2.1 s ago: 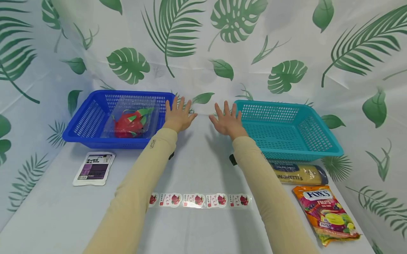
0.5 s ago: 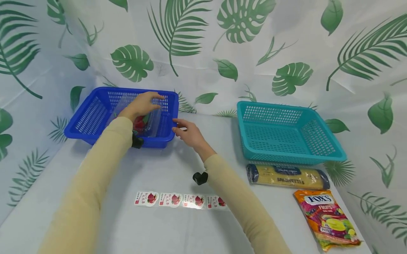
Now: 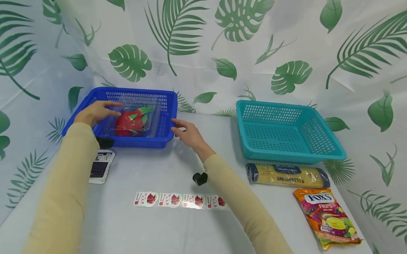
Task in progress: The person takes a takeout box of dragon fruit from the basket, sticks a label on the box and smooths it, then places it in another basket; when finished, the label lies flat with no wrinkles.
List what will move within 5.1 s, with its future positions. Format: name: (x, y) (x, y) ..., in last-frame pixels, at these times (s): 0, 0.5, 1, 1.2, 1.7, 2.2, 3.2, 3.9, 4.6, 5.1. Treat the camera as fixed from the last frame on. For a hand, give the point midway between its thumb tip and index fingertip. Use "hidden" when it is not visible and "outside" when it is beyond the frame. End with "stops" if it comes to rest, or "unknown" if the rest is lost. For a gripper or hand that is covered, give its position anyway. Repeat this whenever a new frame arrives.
clear plastic box of dragon fruit: (133, 118) (138, 119) (143, 118) (143, 118) (143, 118) (143, 118) (143, 118) (144, 114) (150, 102) (158, 99)
left hand: (130, 109) (137, 112) (140, 112) (140, 112) (139, 112) (141, 113) (141, 112) (139, 105) (142, 91) (151, 87)
right hand: (179, 123) (179, 123) (179, 123) (179, 123) (178, 123) (179, 123) (178, 123) (178, 123) (186, 106) (184, 102)

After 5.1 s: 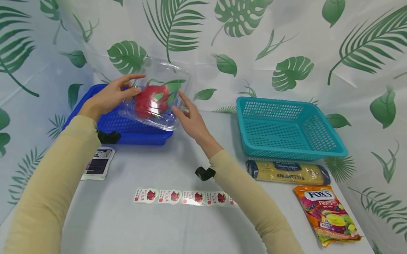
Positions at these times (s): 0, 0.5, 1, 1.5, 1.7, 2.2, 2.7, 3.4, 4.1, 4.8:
clear plastic box of dragon fruit: (156, 95) (172, 95) (186, 102) (193, 109) (196, 112) (202, 120) (204, 128) (205, 134) stops
left hand: (150, 84) (164, 86) (178, 96) (187, 104) (191, 107) (197, 114) (202, 122) (203, 128) (203, 126) (201, 131)
right hand: (183, 99) (196, 97) (210, 103) (217, 110) (221, 112) (227, 117) (230, 125) (230, 131) (229, 130) (231, 135)

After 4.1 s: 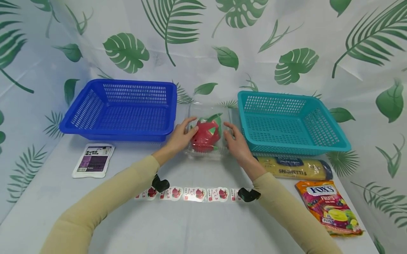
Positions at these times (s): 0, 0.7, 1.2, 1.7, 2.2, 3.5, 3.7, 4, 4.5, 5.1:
left hand: (204, 122) (201, 127) (202, 123) (203, 126) (202, 125) (202, 123) (203, 124) (203, 125) (198, 128) (198, 175)
right hand: (231, 126) (232, 131) (233, 128) (233, 129) (232, 128) (233, 127) (233, 126) (233, 127) (235, 129) (249, 175)

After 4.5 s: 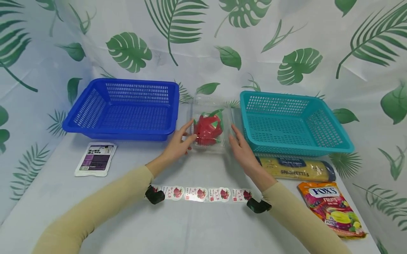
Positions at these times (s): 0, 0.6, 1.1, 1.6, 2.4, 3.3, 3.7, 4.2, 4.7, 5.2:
left hand: (201, 128) (199, 175) (219, 195) (231, 193) (231, 194) unknown
right hand: (237, 129) (251, 175) (256, 197) (256, 197) (256, 197) (256, 197) (256, 198) (256, 196) stops

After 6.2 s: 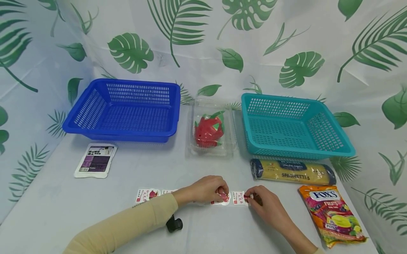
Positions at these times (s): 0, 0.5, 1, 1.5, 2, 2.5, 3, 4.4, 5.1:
white dragon fruit label sticker: (242, 198) (242, 198) (245, 192) (246, 184) (241, 173) (237, 165) (233, 146) (227, 134) (222, 126)
left hand: (232, 196) (232, 197) (232, 197) (233, 195) (243, 170) (243, 163) (238, 144) (232, 132) (228, 126)
right hand: (253, 197) (255, 198) (258, 192) (258, 183) (251, 170) (246, 157) (246, 145) (236, 133) (233, 126)

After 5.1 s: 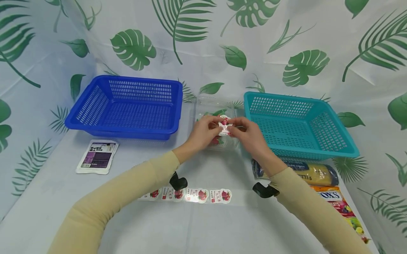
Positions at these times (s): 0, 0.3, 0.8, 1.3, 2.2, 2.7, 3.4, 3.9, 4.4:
white dragon fruit label sticker: (225, 125) (221, 117) (215, 115) (215, 116) stops
left hand: (230, 124) (226, 116) (221, 113) (220, 115) (221, 116) (221, 116) (221, 114) (222, 119) (223, 119)
right hand: (235, 124) (232, 117) (226, 115) (225, 116) (225, 117) stops

